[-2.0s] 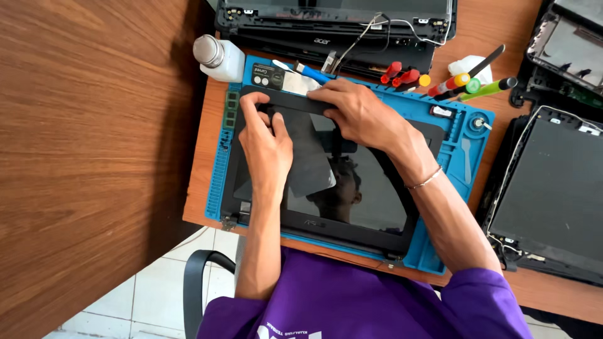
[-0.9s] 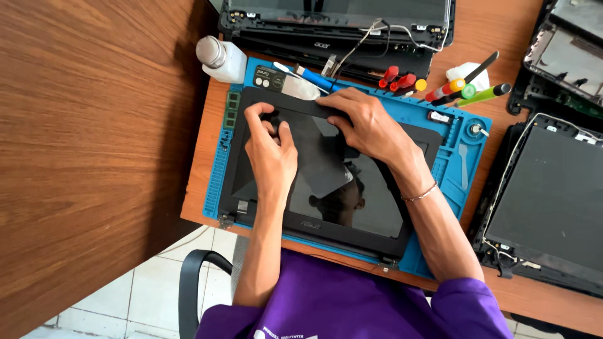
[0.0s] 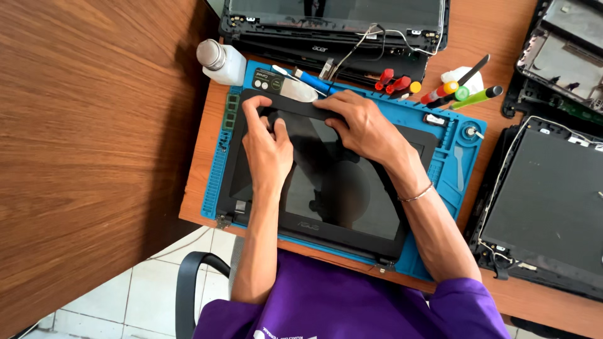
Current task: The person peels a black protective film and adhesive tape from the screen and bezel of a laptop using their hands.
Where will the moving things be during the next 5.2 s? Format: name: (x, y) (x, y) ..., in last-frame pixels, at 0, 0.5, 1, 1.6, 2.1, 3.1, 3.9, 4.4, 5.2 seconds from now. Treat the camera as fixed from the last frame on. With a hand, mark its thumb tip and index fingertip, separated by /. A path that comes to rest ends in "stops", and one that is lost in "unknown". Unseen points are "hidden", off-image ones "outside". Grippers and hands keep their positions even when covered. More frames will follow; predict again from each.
black ASUS laptop screen assembly: (324, 176) (323, 176) (331, 175) (332, 173) (336, 174) (337, 173) (340, 180) stops
black protective film sheet: (309, 149) (307, 149) (295, 145) (296, 146) (297, 150) (290, 150) (288, 199) stops
left hand: (279, 120)/(268, 102) (278, 117)/(265, 101) (264, 116)/(247, 101) (263, 112)/(243, 102) (269, 112)/(264, 112) (264, 109)/(262, 109) (289, 121)/(292, 95) (285, 108)/(281, 106) (290, 113)/(295, 94)
right hand: (323, 120)/(311, 98) (325, 121)/(314, 100) (307, 118)/(317, 102) (312, 103)/(312, 98) (304, 116)/(310, 103) (307, 106)/(308, 97) (315, 121)/(317, 103) (319, 124)/(317, 103) (376, 139)/(384, 121)

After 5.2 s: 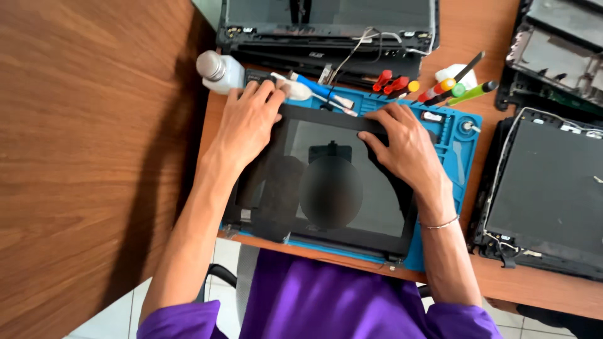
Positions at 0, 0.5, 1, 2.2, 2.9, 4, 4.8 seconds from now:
black ASUS laptop screen assembly: (328, 179) (332, 179) (339, 182) (338, 174) (341, 176) (340, 195) (343, 190)
black protective film sheet: (278, 198) (278, 198) (278, 198) (269, 230) (267, 191) (254, 191) (263, 183)
left hand: (277, 115)/(280, 96) (278, 121)/(278, 100) (274, 134)/(266, 114) (278, 231)/(272, 198) (294, 186)/(270, 162) (310, 193)/(279, 163) (312, 183)/(287, 162)
right hand: (362, 135)/(369, 117) (370, 134)/(377, 117) (386, 160)/(396, 143) (393, 143)/(407, 127) (393, 145)/(405, 125) (403, 198)/(415, 189) (401, 196)/(413, 185)

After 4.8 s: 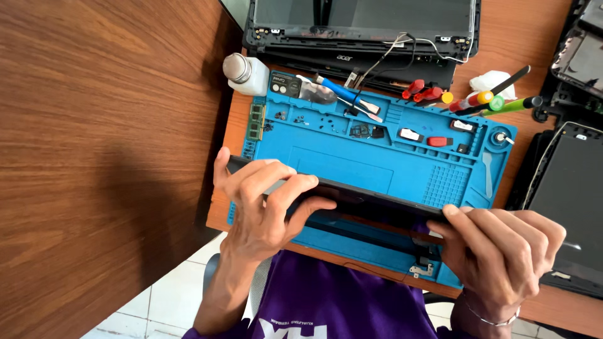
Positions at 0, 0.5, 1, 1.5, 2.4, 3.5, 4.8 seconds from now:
black ASUS laptop screen assembly: (369, 211) (370, 210) (367, 212) (365, 210) (365, 186) (350, 194) (355, 201)
black protective film sheet: (287, 202) (291, 199) (286, 200) (289, 194) (314, 154) (320, 164) (321, 181)
left hand: (337, 200)/(312, 180) (334, 197)/(307, 175) (331, 200)/(297, 176) (332, 192)/(301, 167) (334, 158)/(301, 124) (323, 185)/(310, 140) (323, 172)/(317, 159)
right hand: (431, 220)/(445, 211) (424, 215)/(442, 207) (425, 216)/(443, 210) (423, 209)/(443, 199) (417, 148)/(426, 130) (392, 149)/(403, 135) (341, 269)/(346, 243)

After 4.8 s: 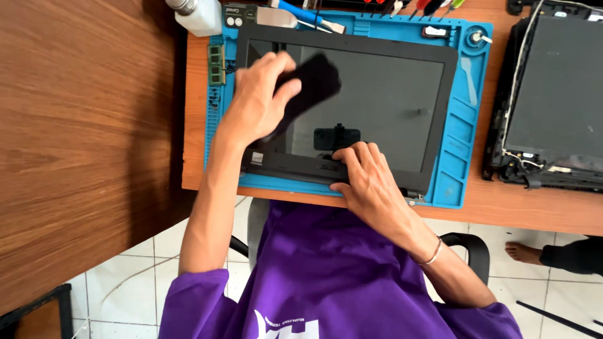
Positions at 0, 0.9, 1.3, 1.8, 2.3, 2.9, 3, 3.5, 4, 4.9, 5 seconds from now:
black ASUS laptop screen assembly: (339, 109) (335, 105) (336, 102) (334, 99) (333, 100) (335, 98) (335, 97) (340, 90) stops
black protective film sheet: (300, 92) (263, 111) (263, 113) (263, 110) (257, 109) (263, 108) (262, 108) (262, 108) (265, 107) (272, 96) (278, 96)
left hand: (301, 83)/(292, 68) (292, 129)/(300, 127) (299, 129)/(301, 129) (303, 128)/(301, 128) (292, 127)/(290, 128) (299, 131)/(302, 131) (300, 129)/(299, 131) (299, 120)/(298, 121) (309, 130)/(315, 130) (308, 129)/(312, 132) (316, 128)/(318, 132)
right hand: (334, 186)/(336, 155) (332, 183)/(334, 155) (331, 181)/(330, 150) (329, 180)/(325, 147) (329, 181)/(326, 150) (332, 179)/(328, 148) (333, 178)/(327, 148) (341, 168)/(333, 138) (329, 169)/(329, 140) (325, 166)/(326, 135) (325, 165)/(330, 137)

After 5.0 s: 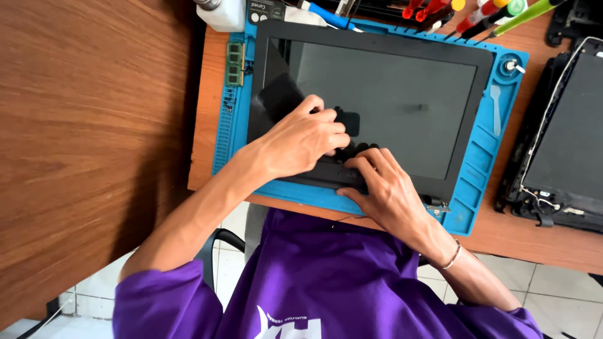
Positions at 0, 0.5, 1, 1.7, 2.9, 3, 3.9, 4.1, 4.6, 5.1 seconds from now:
black ASUS laptop screen assembly: (363, 113) (359, 109) (354, 109) (356, 108) (363, 110) (370, 111) (346, 106) (346, 108) stops
black protective film sheet: (290, 109) (291, 110) (300, 110) (306, 117) (289, 117) (289, 112) (298, 107) (308, 99) (314, 92) (312, 99)
left hand: (327, 146)/(329, 150) (328, 148)/(331, 150) (337, 151)/(340, 153) (356, 152)/(357, 149) (339, 147)/(338, 147) (336, 144)/(335, 144) (294, 49)/(286, 55) (298, 49)/(291, 66) (293, 45)/(290, 71) (294, 54)/(292, 75)
right hand: (335, 188)/(343, 161) (386, 199)/(393, 168) (383, 197)/(393, 170) (386, 195)/(396, 171) (385, 199)/(392, 169) (382, 197)/(388, 167) (353, 42)/(356, 21) (353, 41)/(358, 26) (351, 47)/(357, 28) (350, 50)/(350, 28)

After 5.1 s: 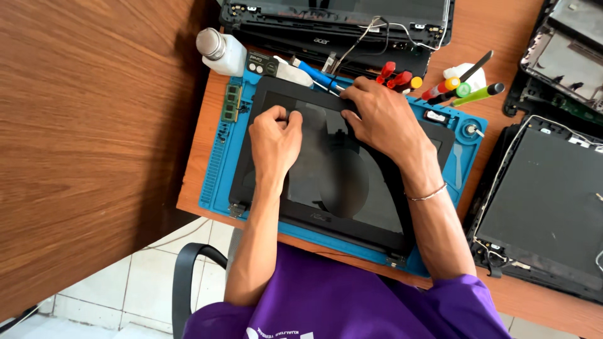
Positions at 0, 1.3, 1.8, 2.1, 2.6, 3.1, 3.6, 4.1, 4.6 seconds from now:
black ASUS laptop screen assembly: (337, 168) (340, 169) (341, 170) (341, 168) (348, 171) stops
black protective film sheet: (307, 153) (314, 153) (321, 154) (323, 151) (316, 145) (323, 141) (316, 143) stops
left hand: (294, 112)/(291, 129) (310, 111)/(302, 117) (311, 107)/(303, 114) (308, 106)/(303, 114) (293, 104)/(290, 125) (287, 101)/(290, 117) (286, 100)/(287, 117) (282, 100)/(281, 117) (281, 102)/(282, 117)

